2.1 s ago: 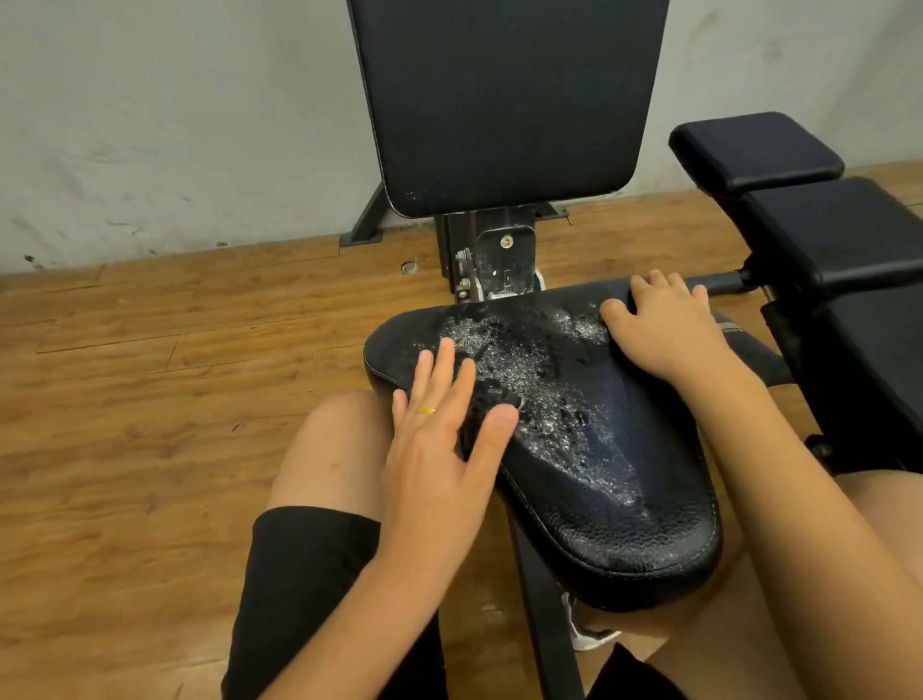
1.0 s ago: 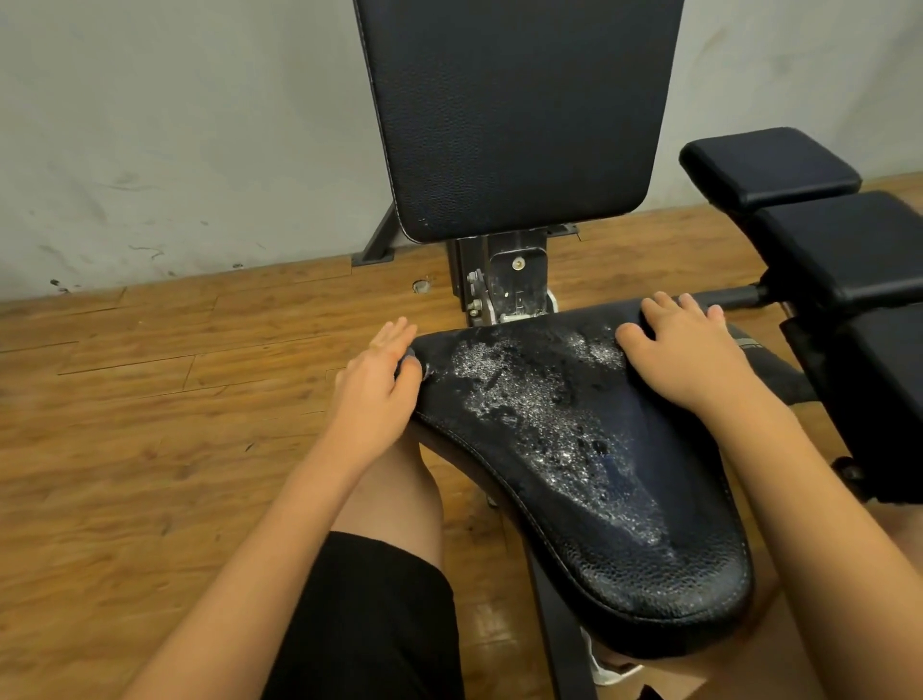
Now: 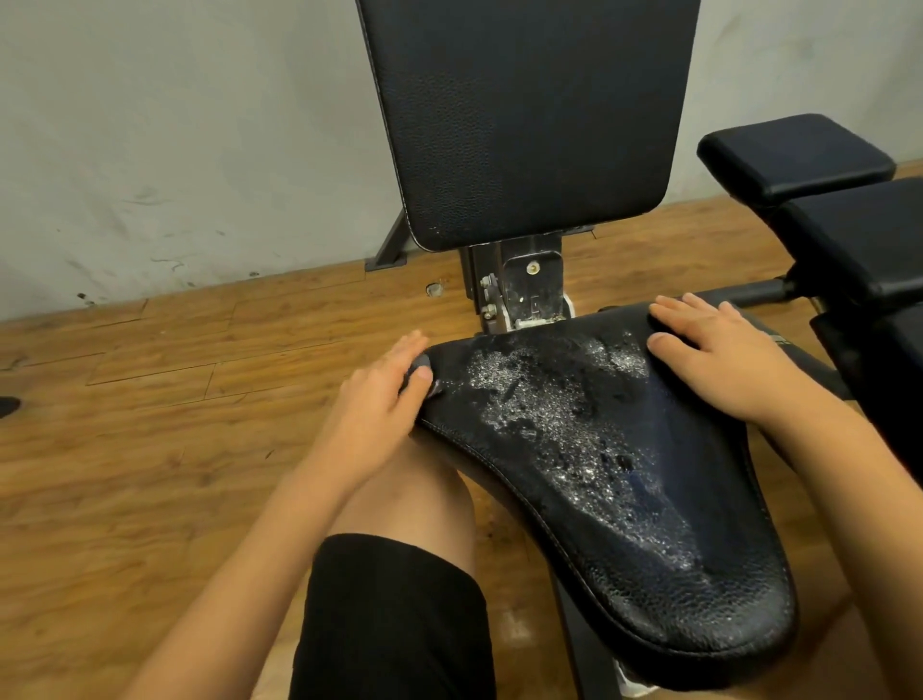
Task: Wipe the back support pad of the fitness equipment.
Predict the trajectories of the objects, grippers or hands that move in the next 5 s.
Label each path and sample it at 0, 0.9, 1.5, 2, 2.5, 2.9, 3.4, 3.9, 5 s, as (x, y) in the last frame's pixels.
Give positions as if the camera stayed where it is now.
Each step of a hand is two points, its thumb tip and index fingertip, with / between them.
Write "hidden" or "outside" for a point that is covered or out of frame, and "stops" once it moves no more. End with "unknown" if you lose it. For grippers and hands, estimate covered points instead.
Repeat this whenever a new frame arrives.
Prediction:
small dark grey cloth: (420, 371) (491, 437) (654, 609) (663, 642) (448, 381) (461, 371) (462, 397) (464, 401) (464, 359)
left hand: (427, 370)/(429, 334) (496, 431)/(486, 373) (645, 576)/(642, 482) (636, 602)/(640, 514) (457, 377)/(467, 348) (457, 362)/(468, 334) (458, 389)/(471, 351) (462, 396)/(477, 354) (479, 369)/(477, 334)

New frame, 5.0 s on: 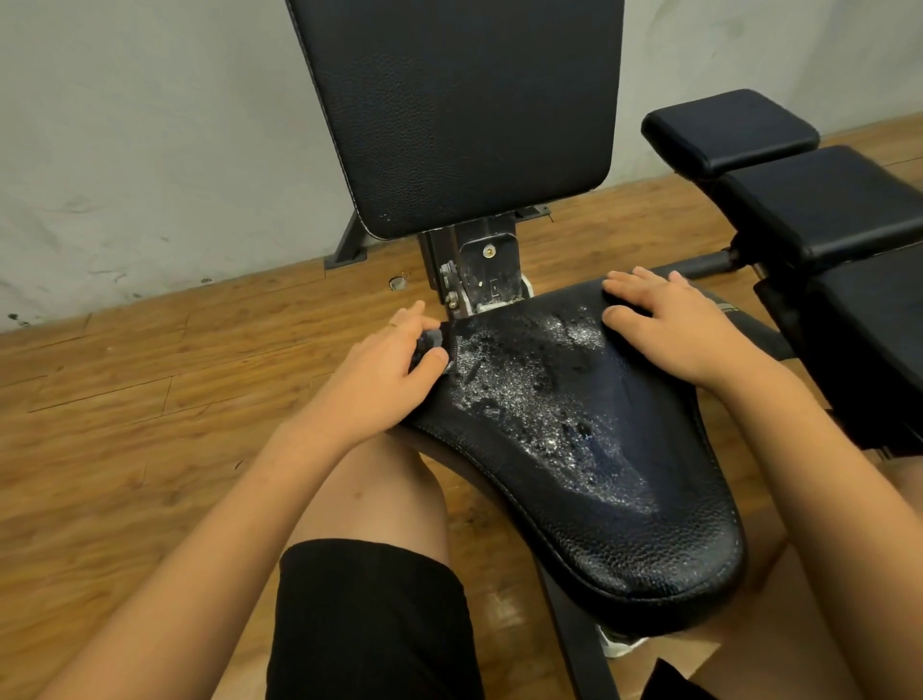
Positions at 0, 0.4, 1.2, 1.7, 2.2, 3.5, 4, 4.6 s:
small dark grey cloth: (428, 345) (467, 403) (487, 423) (612, 484) (596, 479) (664, 505) (442, 389) (451, 365)
left hand: (444, 353)/(440, 319) (466, 403)/(482, 366) (483, 430)/(501, 386) (594, 493)/(609, 451) (586, 486)/(602, 439) (654, 502)/(679, 459) (442, 391)/(453, 350) (449, 360)/(465, 326)

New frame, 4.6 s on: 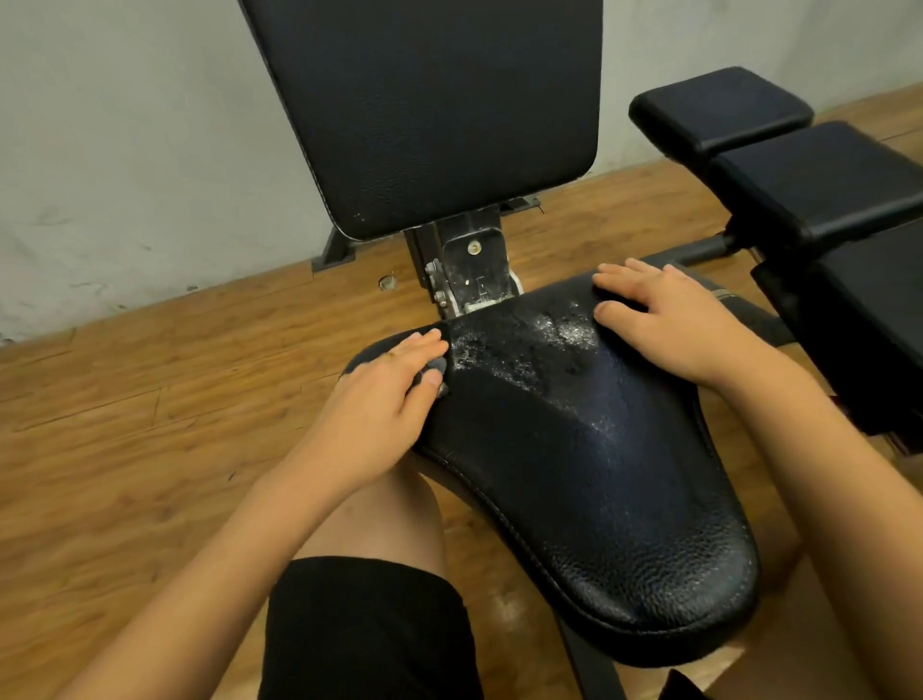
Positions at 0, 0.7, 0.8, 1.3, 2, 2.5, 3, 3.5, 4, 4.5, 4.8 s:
small dark grey cloth: (434, 371) (449, 339) (458, 317) (539, 283) (558, 292) (471, 318) (462, 338) (464, 349) (485, 412) (491, 369) (490, 324)
left hand: (432, 366)/(447, 328) (450, 340)/(469, 307) (452, 322)/(479, 296) (533, 295)/(563, 273) (544, 298)/(578, 271) (466, 328)/(494, 294) (460, 337)/(463, 292) (463, 344)/(464, 321) (486, 401)/(486, 345) (488, 367)/(492, 332) (490, 323)/(487, 314)

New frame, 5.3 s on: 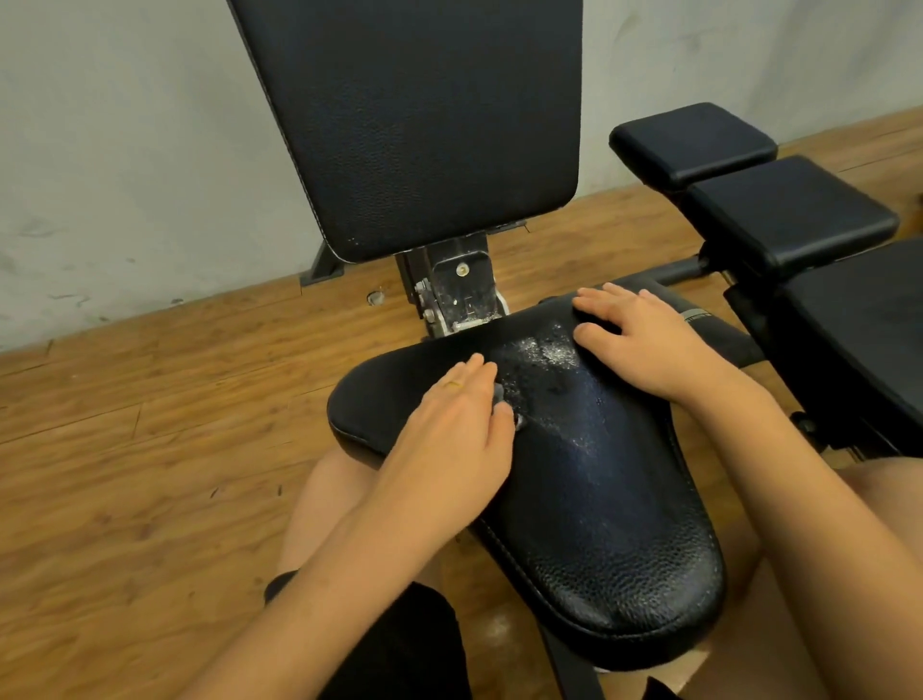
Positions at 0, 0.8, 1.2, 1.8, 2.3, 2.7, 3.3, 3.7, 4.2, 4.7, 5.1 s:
small dark grey cloth: (500, 398) (453, 440) (477, 484) (535, 498) (603, 419) (565, 320) (560, 312) (569, 364) (575, 402) (588, 336) (517, 347)
left hand: (502, 392)/(491, 343) (392, 369)/(397, 333) (421, 373)/(427, 329) stops
right hand: (577, 323)/(570, 291) (455, 452)/(444, 414) (466, 504)/(441, 460) (542, 501)/(503, 471) (611, 436)/(578, 397) (572, 321)/(566, 314) (568, 308)/(572, 317) (564, 362)/(542, 338) (580, 408)/(544, 382) (597, 347)/(554, 331) (529, 350)/(495, 338)

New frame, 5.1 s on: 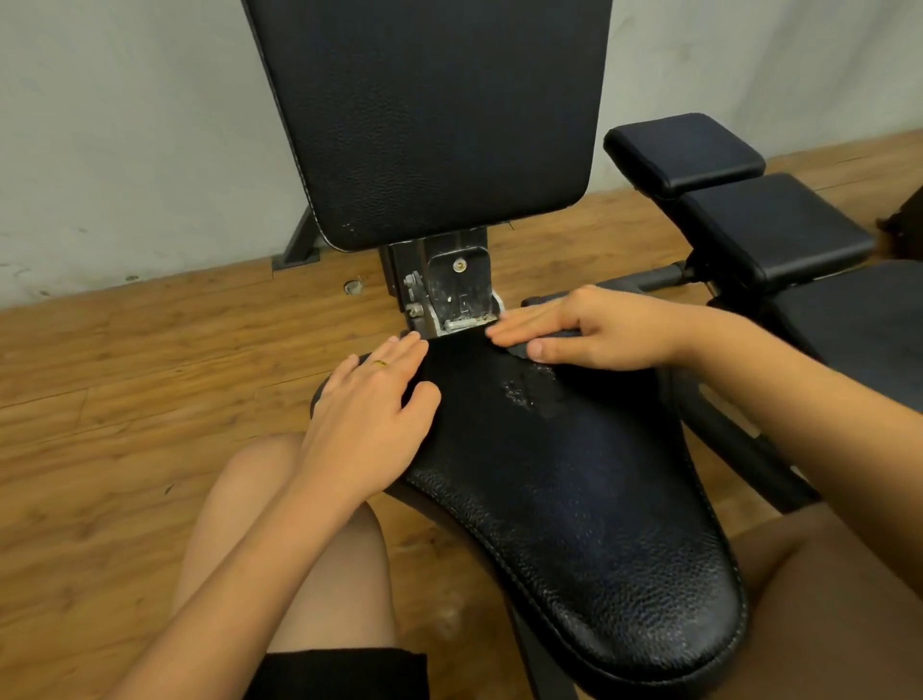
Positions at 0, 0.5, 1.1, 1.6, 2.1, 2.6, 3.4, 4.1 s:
small dark grey cloth: (522, 349) (464, 359) (511, 333) (527, 339) (576, 435) (568, 343) (482, 333) (578, 387)
left hand: (426, 372)/(426, 321) (428, 371)/(427, 323) (426, 371)/(425, 324) (427, 370)/(423, 323) (425, 370)/(421, 323) (429, 368)/(422, 320) (426, 369)/(422, 324) (498, 373)/(496, 329)
right hand: (536, 354)/(499, 338) (478, 360)/(443, 347) (513, 334)/(490, 316) (531, 338)/(514, 333) (579, 435)/(538, 399) (574, 348)/(534, 328) (488, 339)/(474, 334) (579, 382)/(547, 355)

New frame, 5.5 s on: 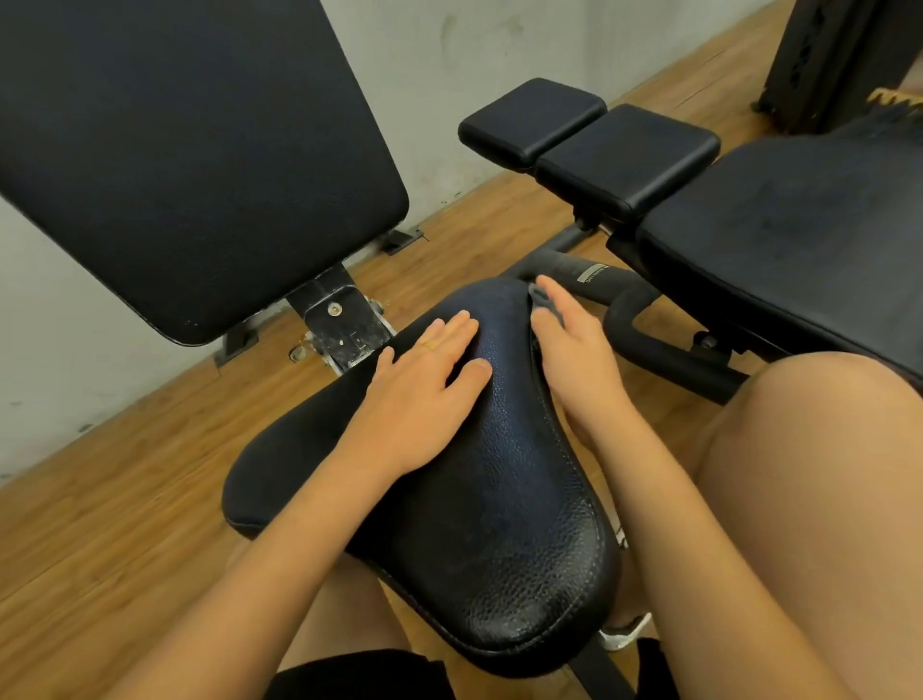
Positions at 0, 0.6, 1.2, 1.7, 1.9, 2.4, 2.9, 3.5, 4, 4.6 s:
small dark grey cloth: (544, 300) (534, 310) (542, 312) (544, 351) (561, 407) (613, 509) (597, 576) (423, 608) (398, 592) (304, 596)
left hand: (484, 355)/(477, 308) (480, 353)/(473, 307) (480, 352)/(474, 308) (484, 359)/(487, 315) (474, 432)/(496, 371) (472, 434)/(493, 372) (474, 428)/(488, 370) (316, 419)/(332, 384) (314, 420)/(332, 386) (254, 551)/(240, 496)
right hand: (536, 308)/(535, 273) (529, 321)/(529, 281) (535, 326)/(542, 289) (543, 367)/(535, 323) (565, 431)/(543, 376) (602, 510)/(576, 449) (590, 585)/(574, 507) (486, 682)/(406, 634) (470, 683)/(417, 609) (305, 658)/(238, 515)

